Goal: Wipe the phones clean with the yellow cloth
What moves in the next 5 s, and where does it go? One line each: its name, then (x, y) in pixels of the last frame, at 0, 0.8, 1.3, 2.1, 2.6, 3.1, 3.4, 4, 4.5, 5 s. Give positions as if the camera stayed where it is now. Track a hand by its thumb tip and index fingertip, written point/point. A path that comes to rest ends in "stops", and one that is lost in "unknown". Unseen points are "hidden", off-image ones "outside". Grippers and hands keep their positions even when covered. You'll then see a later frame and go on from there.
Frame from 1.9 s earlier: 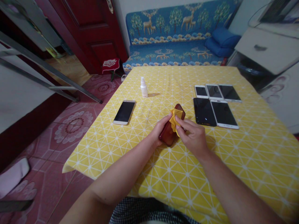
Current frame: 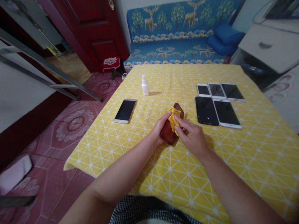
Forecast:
yellow cleaning cloth: (175, 118) (174, 118) (175, 118) (172, 121) (178, 118) (184, 115) (186, 113) (176, 118) (168, 125) (163, 131)
left hand: (171, 110)/(179, 114) (171, 113)/(179, 116) (172, 111)/(180, 115) (172, 112)/(175, 117) (173, 111)/(181, 116) (177, 114)/(186, 116) (180, 114)/(189, 119) (167, 107)/(184, 116) (166, 107)/(182, 120) (170, 111)/(186, 121)
right hand: (176, 126)/(172, 116) (176, 127)/(172, 115) (176, 127)/(172, 115) (176, 128)/(170, 119) (180, 125)/(176, 115) (184, 122)/(184, 109) (186, 121)/(186, 107) (179, 127)/(173, 116) (175, 132)/(165, 126) (173, 136)/(161, 132)

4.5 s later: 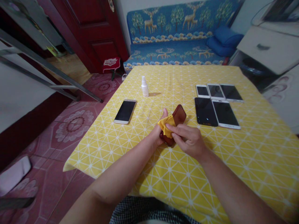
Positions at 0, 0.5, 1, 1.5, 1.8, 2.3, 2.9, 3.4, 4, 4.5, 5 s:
yellow cleaning cloth: (167, 126) (163, 131) (161, 135) (160, 135) (161, 134) (160, 133) (160, 133) (160, 133) (160, 133) (160, 133) (163, 129)
left hand: (165, 107)/(181, 120) (170, 112)/(186, 121) (171, 114)/(185, 121) (171, 114)/(185, 119) (171, 114)/(186, 120) (171, 114)/(183, 118) (170, 114)/(183, 118) (170, 114)/(183, 118) (171, 113)/(184, 118) stops
right hand: (174, 133)/(164, 126) (172, 136)/(160, 132) (170, 140)/(160, 137) (170, 139)/(160, 136) (170, 140)/(159, 135) (170, 139)/(160, 133) (169, 138)/(160, 133) (170, 139)/(159, 133) (169, 139)/(159, 133) (169, 139)/(159, 133) (171, 135)/(162, 128)

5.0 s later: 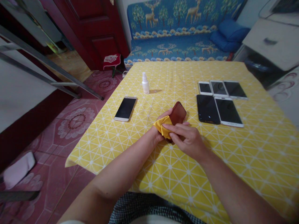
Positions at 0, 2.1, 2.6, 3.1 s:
yellow cleaning cloth: (164, 126) (170, 120) stops
left hand: (173, 109)/(184, 115) (172, 108)/(176, 115) unknown
right hand: (172, 133)/(162, 126) (176, 127)/(169, 118) stops

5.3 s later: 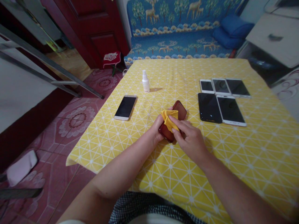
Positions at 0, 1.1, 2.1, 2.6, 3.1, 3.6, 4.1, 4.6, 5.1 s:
phone in reddish-brown case: hidden (173, 121) (176, 125) (175, 122) (176, 124) (176, 125) (172, 119) (168, 114) (175, 124)
yellow cleaning cloth: (170, 119) (166, 122) (188, 108) (166, 125) (179, 112) (190, 106) (170, 119) (165, 124) (186, 108)
right hand: (175, 128)/(168, 116) (175, 129)/(165, 121) (190, 117)/(187, 105) (177, 131)/(164, 126) (185, 121)/(177, 110) (190, 116)/(189, 102) (178, 126)/(167, 118) (175, 130)/(163, 125) (190, 118)/(185, 106)

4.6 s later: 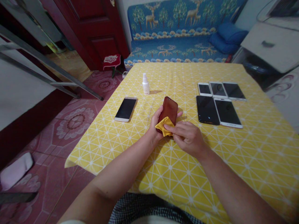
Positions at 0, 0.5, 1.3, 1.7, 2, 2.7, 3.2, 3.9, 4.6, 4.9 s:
phone in reddish-brown case: (168, 116) (174, 126) (170, 118) (166, 116) (166, 116) (176, 128) (175, 124) (169, 118) (166, 116) (164, 115)
yellow cleaning cloth: (165, 126) (185, 110) (172, 119) (166, 126) (172, 119) (187, 109) (189, 110) (176, 116) (167, 125) (173, 117)
left hand: (164, 106)/(176, 107) (176, 113)/(185, 115) (167, 108)/(179, 109) (160, 105)/(173, 104) (161, 105)/(174, 104) (179, 115)/(186, 119) (174, 113)/(183, 113) (167, 108)/(177, 108) (160, 106)/(171, 104) (157, 105)/(169, 102)
right hand: (175, 131)/(163, 126) (189, 120)/(185, 108) (179, 126)/(169, 120) (176, 131)/(164, 127) (181, 125)/(171, 119) (190, 119)/(187, 106) (192, 118)/(188, 106) (184, 124)/(175, 116) (177, 130)/(165, 126) (181, 125)/(172, 118)

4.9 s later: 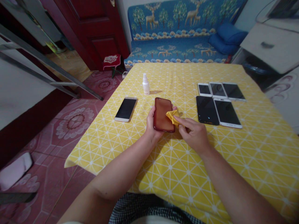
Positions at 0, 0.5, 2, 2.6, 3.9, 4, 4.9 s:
phone in reddish-brown case: (164, 115) (170, 114) (171, 118) (173, 119) (179, 127) (178, 126) (177, 124)
yellow cleaning cloth: (173, 117) (181, 114) (190, 115) (168, 120) (181, 111) (180, 112) (179, 116)
left hand: (157, 105)/(169, 103) (160, 107)/(169, 106) (166, 107)/(177, 108) (167, 108)/(174, 114) (176, 112)/(181, 115) (176, 111)/(180, 112) (176, 117)/(177, 107)
right hand: (181, 125)/(172, 118) (183, 123)/(180, 111) (187, 117)/(188, 108) (175, 126)/(169, 121) (185, 119)/(180, 111) stops

